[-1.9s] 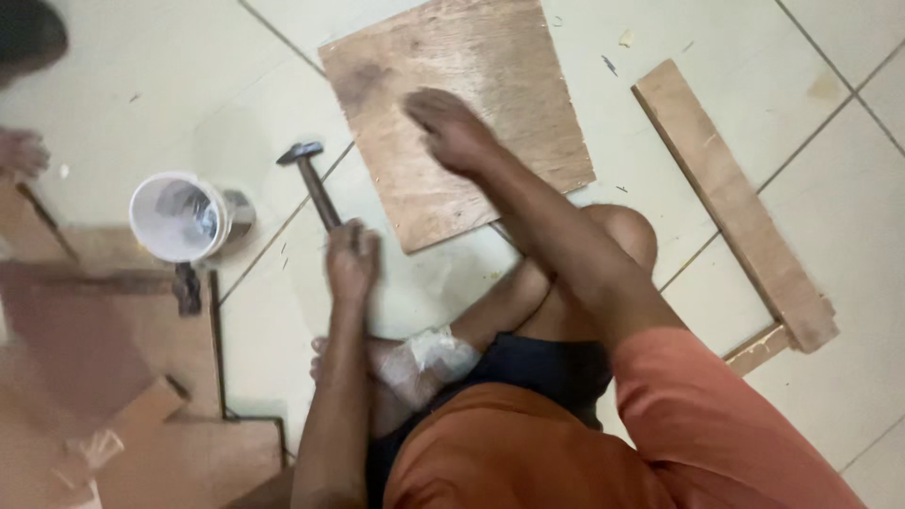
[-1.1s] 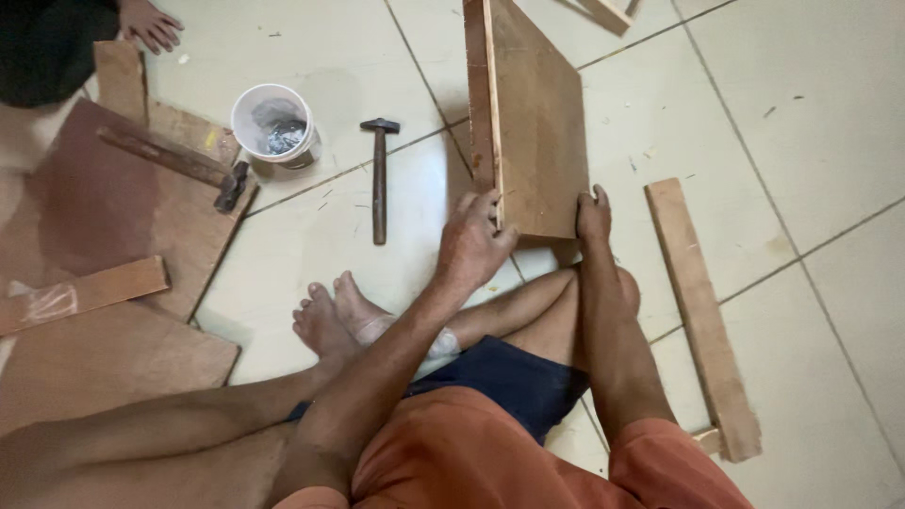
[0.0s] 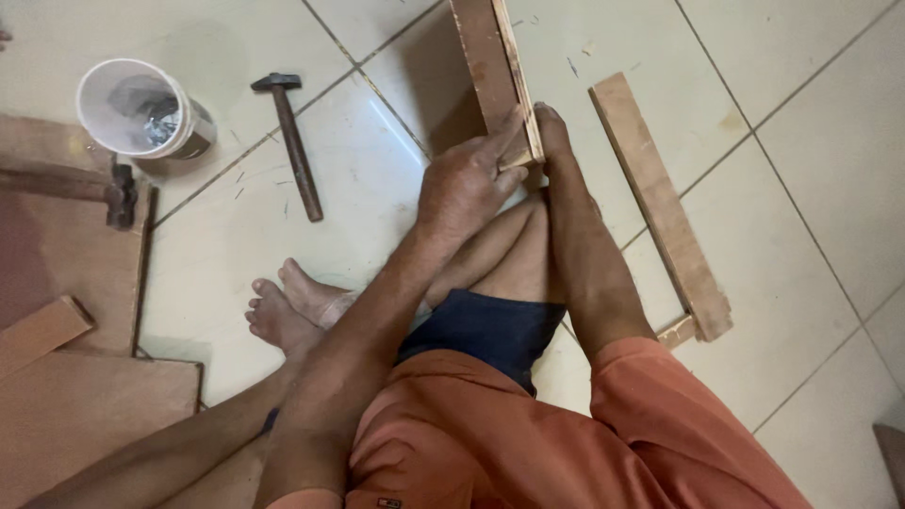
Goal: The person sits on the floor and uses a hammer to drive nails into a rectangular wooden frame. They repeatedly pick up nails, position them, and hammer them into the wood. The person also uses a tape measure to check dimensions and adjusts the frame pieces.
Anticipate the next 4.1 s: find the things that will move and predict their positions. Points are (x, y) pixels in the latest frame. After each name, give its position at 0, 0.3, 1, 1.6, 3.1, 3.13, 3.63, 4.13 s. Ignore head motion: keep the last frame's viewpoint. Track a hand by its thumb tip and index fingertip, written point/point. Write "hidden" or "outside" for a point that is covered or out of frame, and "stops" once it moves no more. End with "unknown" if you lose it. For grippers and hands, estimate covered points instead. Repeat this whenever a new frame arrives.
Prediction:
square plywood panel on wooden frame: (495, 68) (499, 76) (506, 70) (493, 34) (400, 108) (402, 108) (432, 83) (435, 82)
left hand: (523, 176)/(521, 101) (524, 177)/(522, 101) (528, 161)/(525, 92) (522, 151)/(508, 98) (860, 401)/outside outside outside outside
right hand: (536, 97)/(519, 102) (532, 101)/(517, 107) (525, 93)/(515, 99) (525, 86)/(518, 88) (528, 177)/(557, 146) (525, 171)/(555, 136) (537, 138)/(560, 102) (524, 141)/(548, 102)

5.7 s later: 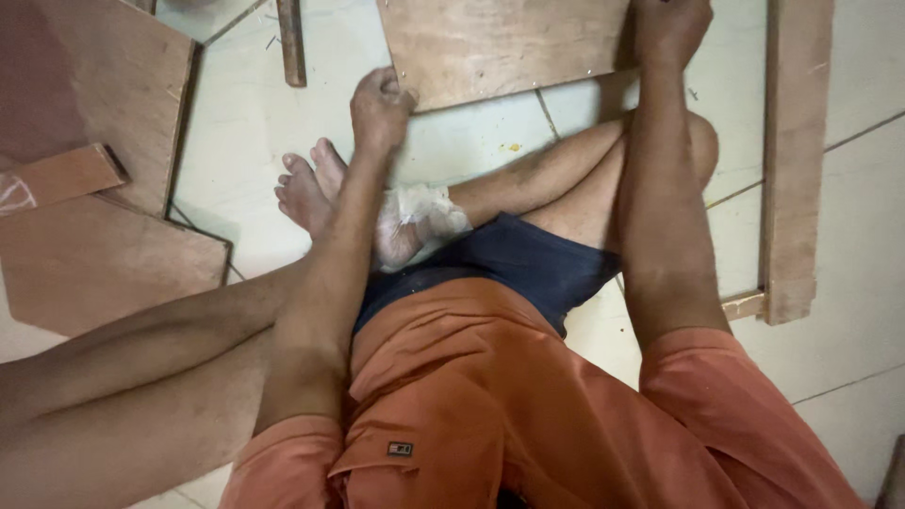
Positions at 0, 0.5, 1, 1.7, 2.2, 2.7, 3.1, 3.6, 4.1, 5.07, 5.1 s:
square plywood panel on wooden frame: (506, 28) (509, 46) (527, 17) outside outside outside outside outside outside outside outside
left hand: (412, 89)/(399, 67) (394, 70)/(395, 76) (374, 69)/(383, 74) (529, 10)/(528, 11) (546, 11)/outside (585, 21)/outside (532, 11)/outside outside outside outside outside

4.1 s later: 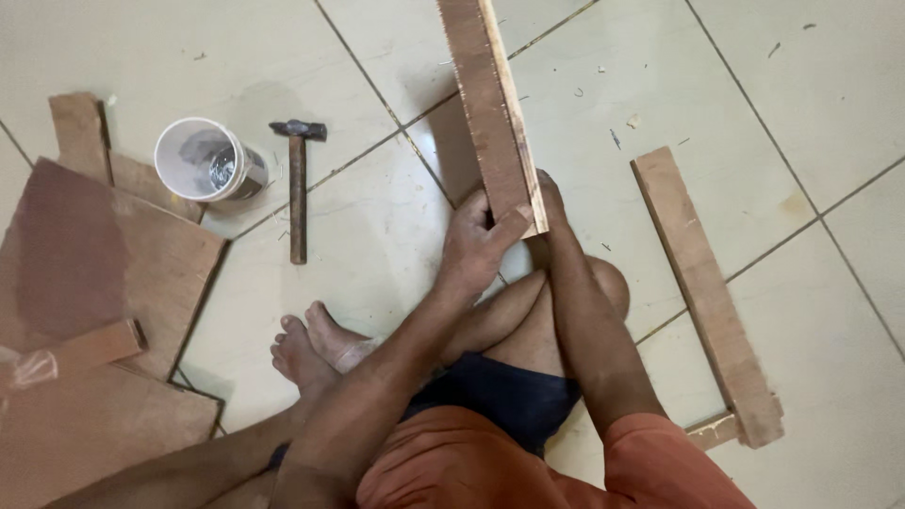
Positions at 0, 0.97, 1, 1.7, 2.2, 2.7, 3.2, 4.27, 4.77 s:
square plywood panel on wooden frame: (489, 102) (517, 111) (518, 111) (414, 146) (400, 160) (426, 143) (461, 141) (461, 167) (457, 168)
cross-peen hammer with dark wooden handle: (297, 191) (297, 191) (297, 191) (297, 191) (297, 191) (297, 191) (297, 191) (297, 191) (327, 172)
left hand: (526, 211)/(528, 198) (539, 205)/(537, 195) (538, 206)/(537, 195) (349, 233)/(356, 215) (349, 243)/(347, 235) (358, 219)/(353, 215) (386, 216)/(379, 218) (387, 249)/(364, 230) (355, 224)/(339, 208)
right hand: (526, 164)/(509, 161) (552, 171)/(533, 153) (550, 170)/(532, 153) (509, 181)/(521, 168) (504, 191)/(516, 167) (519, 186)/(530, 167) (542, 183)/(557, 171) (795, 99)/(827, 97) outside

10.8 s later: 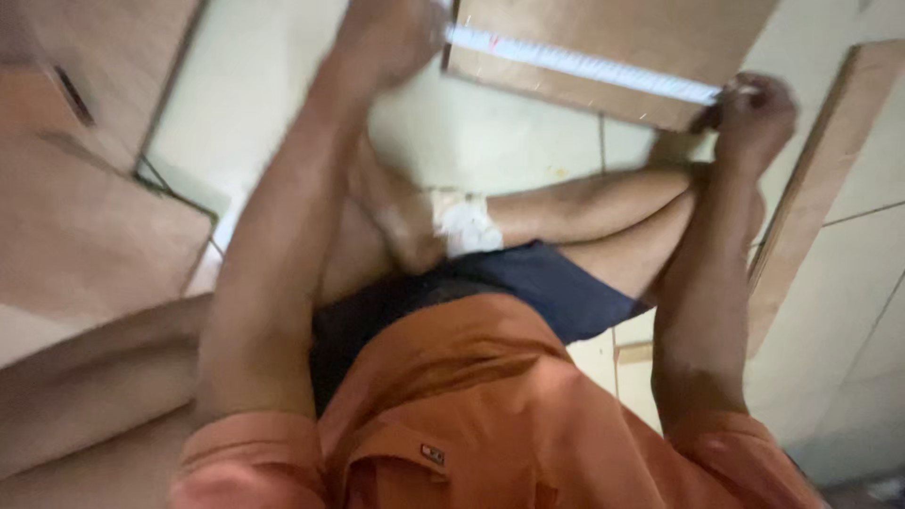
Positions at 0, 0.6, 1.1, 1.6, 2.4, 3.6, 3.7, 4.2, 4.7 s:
square plywood panel on wooden frame: (608, 35) (608, 35) (631, 19) (645, 9) (675, 14) stops
blue tape measure: (436, 28) (391, 115) (329, 109) (268, 102) stops
left hand: (429, 32)/(424, 37) (409, 79)/(401, 56) (308, 78)/(278, 54) (474, 30)/(470, 3) (427, 15)/outside (446, 98)/(424, 62) (451, 89)/(427, 51) (449, 61)/(426, 38) (433, 75)/(419, 75)
right hand: (734, 86)/(743, 75) (761, 76)/(795, 60) (716, 93)/(757, 67) (719, 77)/(758, 52) (646, 53)/outside (571, 21)/outside (571, 22)/outside (571, 22)/outside (570, 25)/outside

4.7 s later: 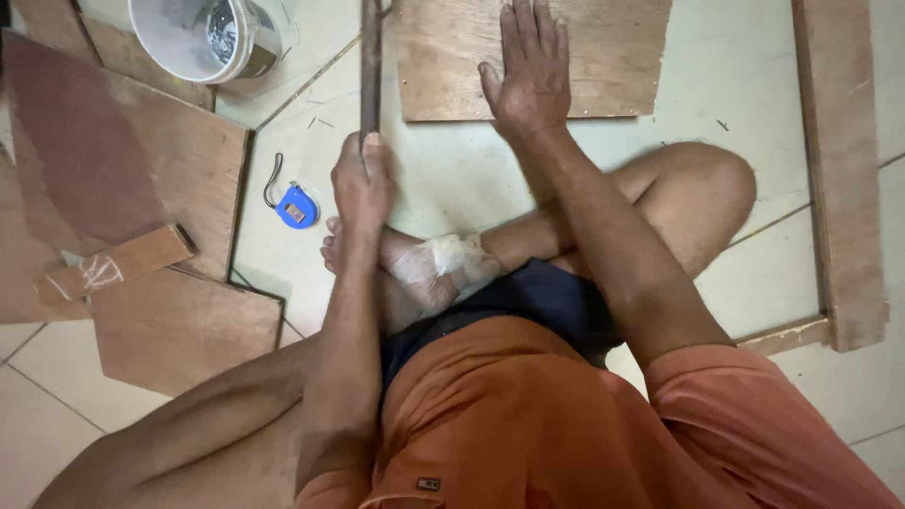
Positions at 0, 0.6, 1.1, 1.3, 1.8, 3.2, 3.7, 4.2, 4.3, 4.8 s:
square plywood panel on wooden frame: (532, 34) (532, 34) outside outside outside outside outside stops
cross-peen hammer with dark wooden handle: (371, 68) (335, 32) outside outside outside outside (287, 2) outside outside outside
left hand: (378, 144)/(378, 148) (349, 114)/(356, 129) outside (291, 53)/(297, 46) (312, 131)/(312, 117) (312, 32)/(297, 12) (375, 72)/(364, 53) (371, 48)/(357, 25) (368, 27)/(353, 19) outside
right hand: (483, 70)/(510, 9) (486, 64)/(513, 2) (584, 47)/(668, 16) (561, 17)/outside outside outside outside (543, 25)/outside (529, 29)/outside (524, 2)/outside

